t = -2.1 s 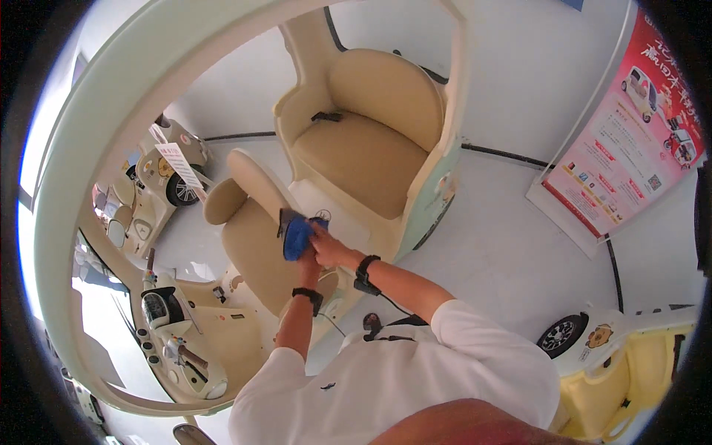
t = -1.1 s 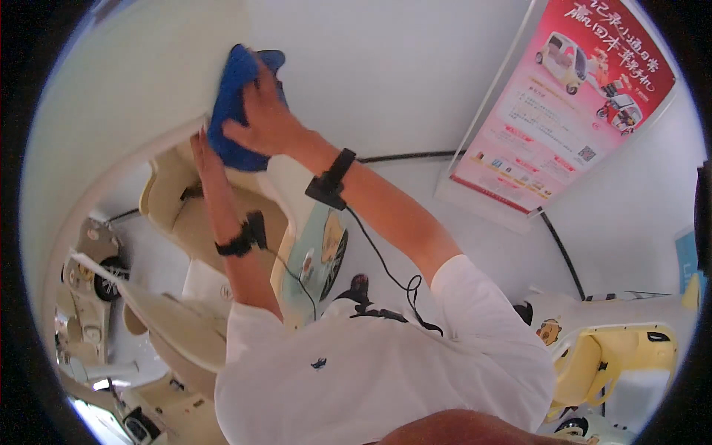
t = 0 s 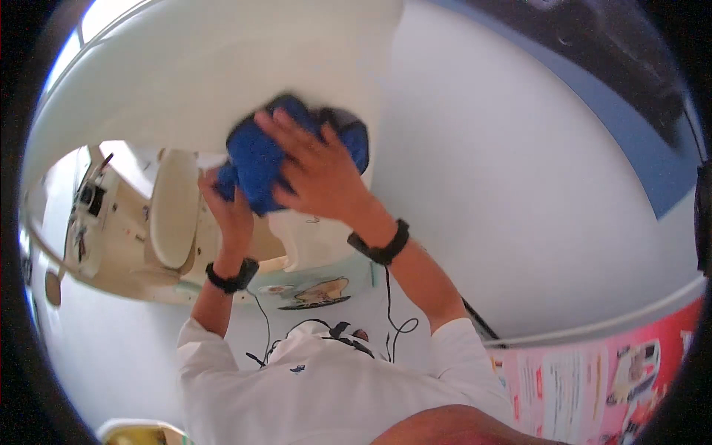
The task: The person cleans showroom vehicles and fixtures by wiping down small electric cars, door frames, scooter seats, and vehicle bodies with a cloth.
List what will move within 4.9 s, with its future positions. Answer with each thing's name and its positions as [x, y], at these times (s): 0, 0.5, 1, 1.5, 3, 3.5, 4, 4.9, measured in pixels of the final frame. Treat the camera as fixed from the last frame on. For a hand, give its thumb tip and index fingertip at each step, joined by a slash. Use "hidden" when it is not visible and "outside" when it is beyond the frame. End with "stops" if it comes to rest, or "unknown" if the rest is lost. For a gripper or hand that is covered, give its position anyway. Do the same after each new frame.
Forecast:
blue cleaning cloth: [273, 150] [308, 121] [347, 187] [451, 271] [601, 307] [584, 306] [590, 304] [563, 326]
left hand: [238, 184]/[226, 174] [267, 130]/[234, 114] [314, 197]/[286, 187] [433, 302]/[420, 274] [578, 311]/[575, 304] [580, 296]/[579, 294] [596, 283]/[597, 292] [579, 316]/[572, 324]
right hand: [283, 185]/[303, 174] [335, 134]/[351, 127] [373, 218]/[379, 193] [457, 269]/[473, 246] [594, 307]/[604, 313] [572, 317]/[586, 320] [581, 313]/[581, 319] [551, 322]/[550, 328]

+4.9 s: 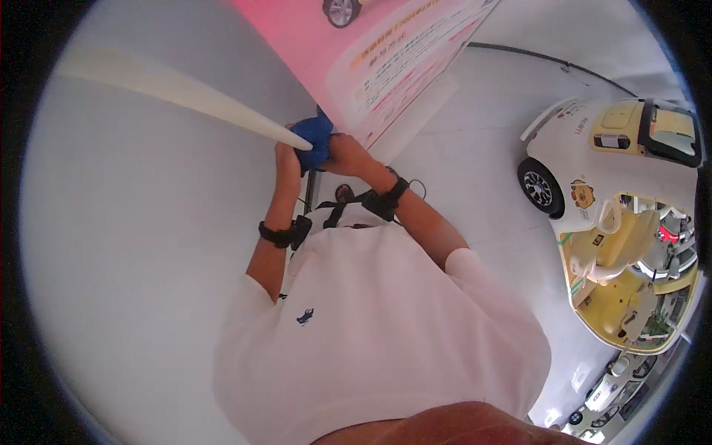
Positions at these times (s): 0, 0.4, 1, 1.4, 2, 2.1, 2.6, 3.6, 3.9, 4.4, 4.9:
blue cleaning cloth: [314, 141] [248, 96] [304, 158] [294, 161] [509, 193] [535, 188] [635, 179] [622, 172] [607, 165] [633, 167] [656, 173]
left hand: [286, 131]/[301, 124] [190, 108]/[197, 78] [277, 158]/[277, 148] [292, 178]/[283, 168] [516, 195]/[497, 183] [548, 189]/[527, 174] [637, 186]/[633, 173] [616, 185]/[619, 170] [605, 178]/[607, 164] [632, 174]/[642, 162] [646, 189]/[661, 169]
right hand: [319, 165]/[323, 151] [274, 138]/[283, 113] [315, 177]/[301, 155] [318, 184]/[296, 163] [515, 196]/[506, 188] [542, 193]/[536, 183] [623, 189]/[627, 179] [624, 173]/[624, 163] [605, 167]/[605, 156] [626, 172]/[631, 157] [649, 175]/[651, 165]

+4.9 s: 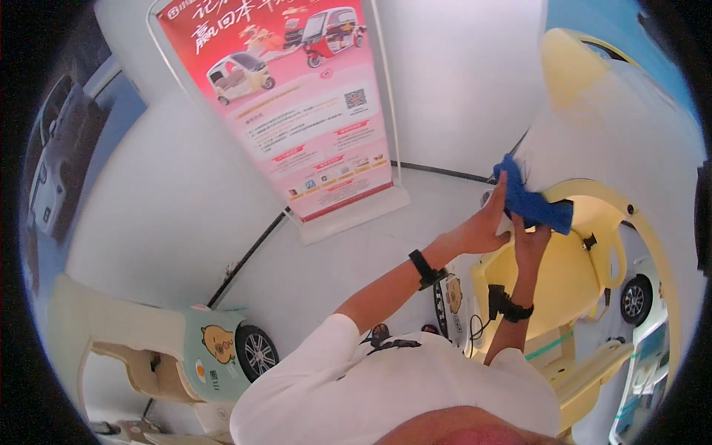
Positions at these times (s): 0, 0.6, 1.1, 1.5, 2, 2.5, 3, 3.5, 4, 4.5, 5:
blue cleaning cloth: [527, 202] [487, 232] [498, 220] [482, 236] [514, 220] [490, 235] [513, 226] [491, 246] [473, 272] [485, 284] [477, 285]
left hand: [508, 235]/[503, 174] [480, 248]/[471, 215] [501, 236]/[479, 170] [480, 251]/[458, 209] [501, 222]/[477, 171] [496, 245]/[467, 203] [504, 232]/[478, 178] [482, 255]/[466, 202] [474, 281]/[473, 270] [482, 300]/[477, 299] [473, 292]/[464, 297]
right hand: [517, 214]/[531, 202] [482, 247]/[488, 226] [501, 218]/[509, 194] [476, 247]/[489, 217] [506, 234]/[517, 217] [498, 240]/[505, 218] [512, 233]/[523, 216] [481, 255]/[488, 241] [469, 277]/[470, 262] [483, 296]/[480, 290] [477, 279]/[480, 278]

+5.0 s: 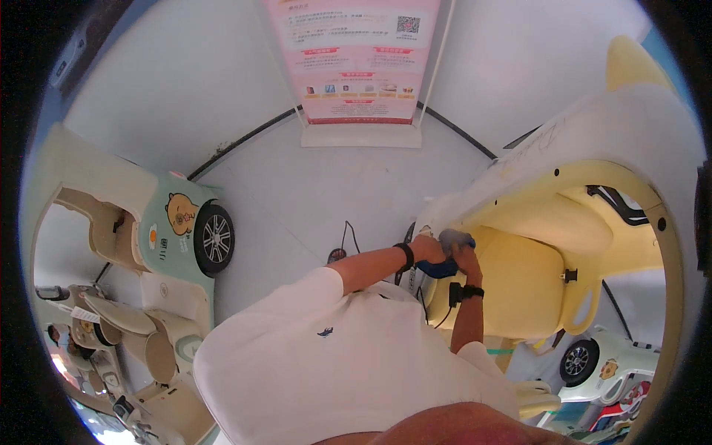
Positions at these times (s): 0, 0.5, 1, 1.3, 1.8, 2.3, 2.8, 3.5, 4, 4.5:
blue cleaning cloth: [451, 251] [452, 265] [456, 274] [461, 270] [455, 241] [449, 276] [453, 283] [440, 288] [449, 243] [429, 297]
left hand: [444, 257]/[433, 257] [449, 272]/[441, 271] [443, 299]/[460, 279] [438, 293]/[456, 271] [443, 265]/[457, 243] [434, 295]/[451, 279] [443, 296]/[459, 288] [422, 302]/[442, 295] [431, 265]/[443, 244] [410, 310]/[427, 296]
right hand: [453, 247]/[457, 247] [454, 264]/[455, 266] [451, 288]/[454, 279] [443, 286]/[450, 269] [440, 255]/[455, 245] unknown

